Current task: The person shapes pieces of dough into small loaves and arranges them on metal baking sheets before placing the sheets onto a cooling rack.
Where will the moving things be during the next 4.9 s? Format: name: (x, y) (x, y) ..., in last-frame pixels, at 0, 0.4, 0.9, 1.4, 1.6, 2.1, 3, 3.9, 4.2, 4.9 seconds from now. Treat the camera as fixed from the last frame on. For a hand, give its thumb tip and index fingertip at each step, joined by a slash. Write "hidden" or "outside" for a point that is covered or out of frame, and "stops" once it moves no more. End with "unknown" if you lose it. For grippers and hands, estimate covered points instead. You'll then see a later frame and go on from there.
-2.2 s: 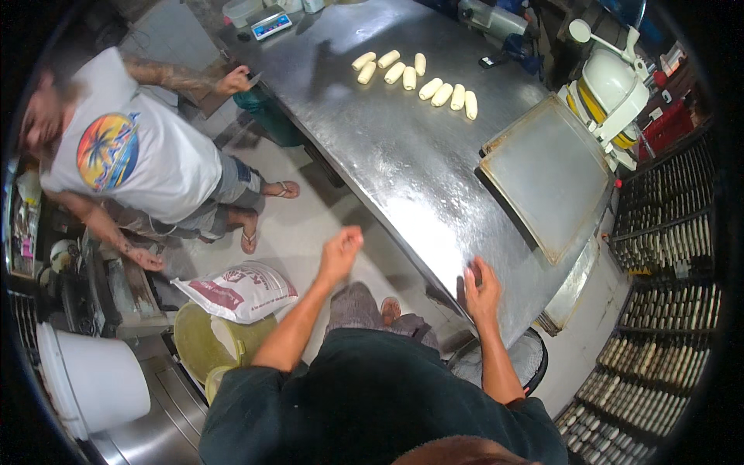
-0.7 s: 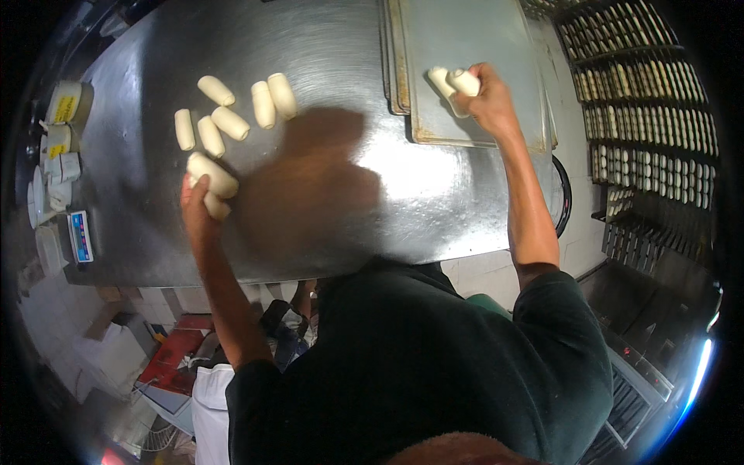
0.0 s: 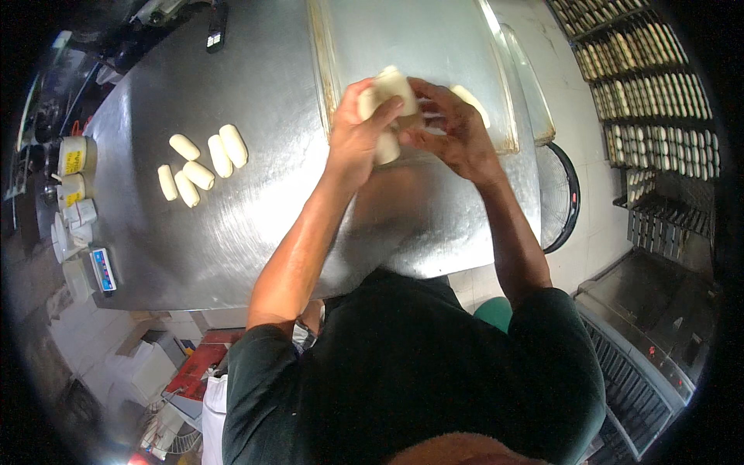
small dough loaf: (371, 105) (383, 43) stops
small dough loaf: (396, 91) (447, 38) stops
small dough loaf: (167, 181) (167, 181) (167, 181) (167, 181) (175, 160) (184, 179) (374, 132) (392, 205) (368, 220) (365, 223)
small dough loaf: (187, 188) (187, 188) (179, 196) (172, 203) (170, 174) (172, 196) hidden (339, 209) (310, 219) (306, 222)
small dough loaf: (220, 156) (220, 156) (220, 156) (220, 156) (217, 146) outside stops
small dough loaf: (234, 145) (234, 145) (234, 145) (243, 124) (232, 130) outside outside stops
left hand: (398, 100)/(383, 81) (373, 31)/(356, 24) (187, 162)/(177, 164) (164, 192)/(166, 185) (185, 164)/(176, 168) (193, 190)/(184, 175) (359, 157)/(372, 124) (344, 217)/(338, 194) (316, 226)/(313, 200) (275, 154)/(262, 138)
right hand: (415, 113)/(418, 81) (447, 42)/(455, 28) (300, 99)/(300, 89) (232, 122)/(246, 113) (227, 151)/(241, 118) outside (392, 167)/(380, 116) (396, 211)/(395, 192) (370, 224)/(375, 202) (381, 50)/(395, 33)

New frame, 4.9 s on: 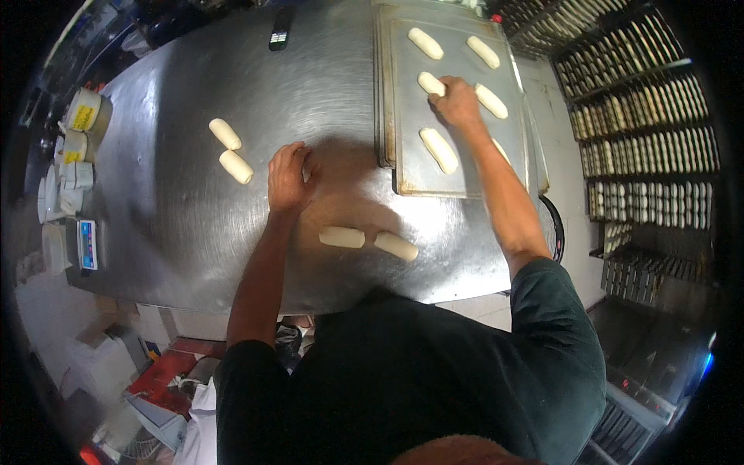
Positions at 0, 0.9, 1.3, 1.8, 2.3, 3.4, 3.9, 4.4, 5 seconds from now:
small dough loaf: (435, 86) (426, 70) (430, 64) stops
small dough loaf: (491, 101) (491, 101) (491, 101) (491, 101) (491, 101) (486, 95) (489, 102) (495, 108) (492, 83)
small dough loaf: (396, 245) (396, 245) (396, 245) (396, 245) (406, 212) (435, 105) stops
right hand: (430, 95)/(442, 82) (422, 81)/(432, 67) (430, 120)/(450, 103) (431, 155)/(445, 129) (407, 226)/(408, 203) (485, 101)/(492, 88) (481, 86)/(498, 77) (481, 55)/(487, 46) (487, 92)/(495, 76)

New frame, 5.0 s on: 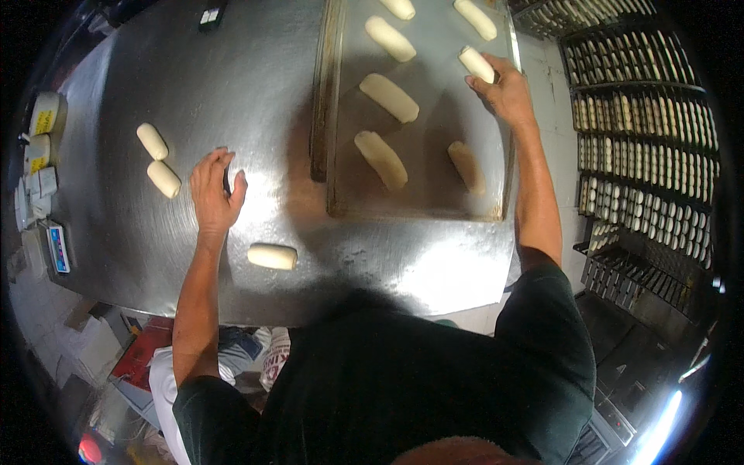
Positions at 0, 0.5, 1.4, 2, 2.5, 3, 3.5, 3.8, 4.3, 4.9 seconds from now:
metal baking sheet: (424, 99) (424, 99) (424, 99) (424, 99) (424, 99) (436, 104) (442, 220) (488, 293) (575, 374) (587, 348)
small dough loaf: (272, 256) (272, 256) (272, 256) (369, 174) (482, 97) (428, 142) stops
small dough loaf: (466, 166) (475, 169) (471, 182) stops
left hand: (237, 173)/(228, 153) (237, 171)/(228, 152) (239, 197)/(229, 181) (238, 194)/(228, 176) (234, 197)/(225, 179) (231, 194)/(222, 176) (315, 240)/(331, 222) (380, 281)/(399, 262) (535, 341)/(538, 329) (564, 315)/(561, 315)
right hand: (469, 76)/(484, 56) (466, 180)/(476, 156) (367, 178)/(389, 139) (338, 220)/(344, 192) (474, 122)/(499, 99) (438, 188)/(424, 190) (435, 285)/(431, 265) (471, 338)/(468, 310) (523, 395)/(531, 370) (544, 377)/(538, 375)

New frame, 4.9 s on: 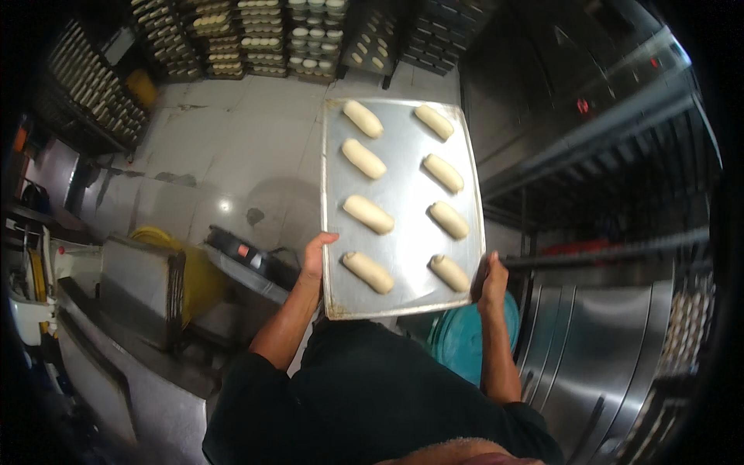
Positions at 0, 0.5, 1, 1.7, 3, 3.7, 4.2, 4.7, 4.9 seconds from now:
metal baking sheet: (402, 200) (405, 78) (389, 48) (377, 45) hidden (377, 7) hidden hidden hidden
metal baking sheet with six loaves: (372, 44) (372, 44) (372, 44) hidden (374, 69) (364, 71) (318, 171) (280, 365) (251, 400)
left hand: (332, 234)/(350, 226) (352, 109)/(352, 120) (344, 80)/(342, 90) (333, 78)/(334, 88) (339, 75)/(329, 81) (334, 96)/(333, 113) (352, 234)/(360, 240) (347, 403)/(355, 392) (317, 437)/(325, 427)
right hand: (492, 254)/(481, 265) (458, 162)/(450, 168) (420, 109)/(416, 112) (398, 97)/(394, 100) (390, 96)/(389, 97) (422, 113)/(424, 116) (390, 138)/(397, 135) (296, 255)/(307, 252) (265, 298)/(276, 294)

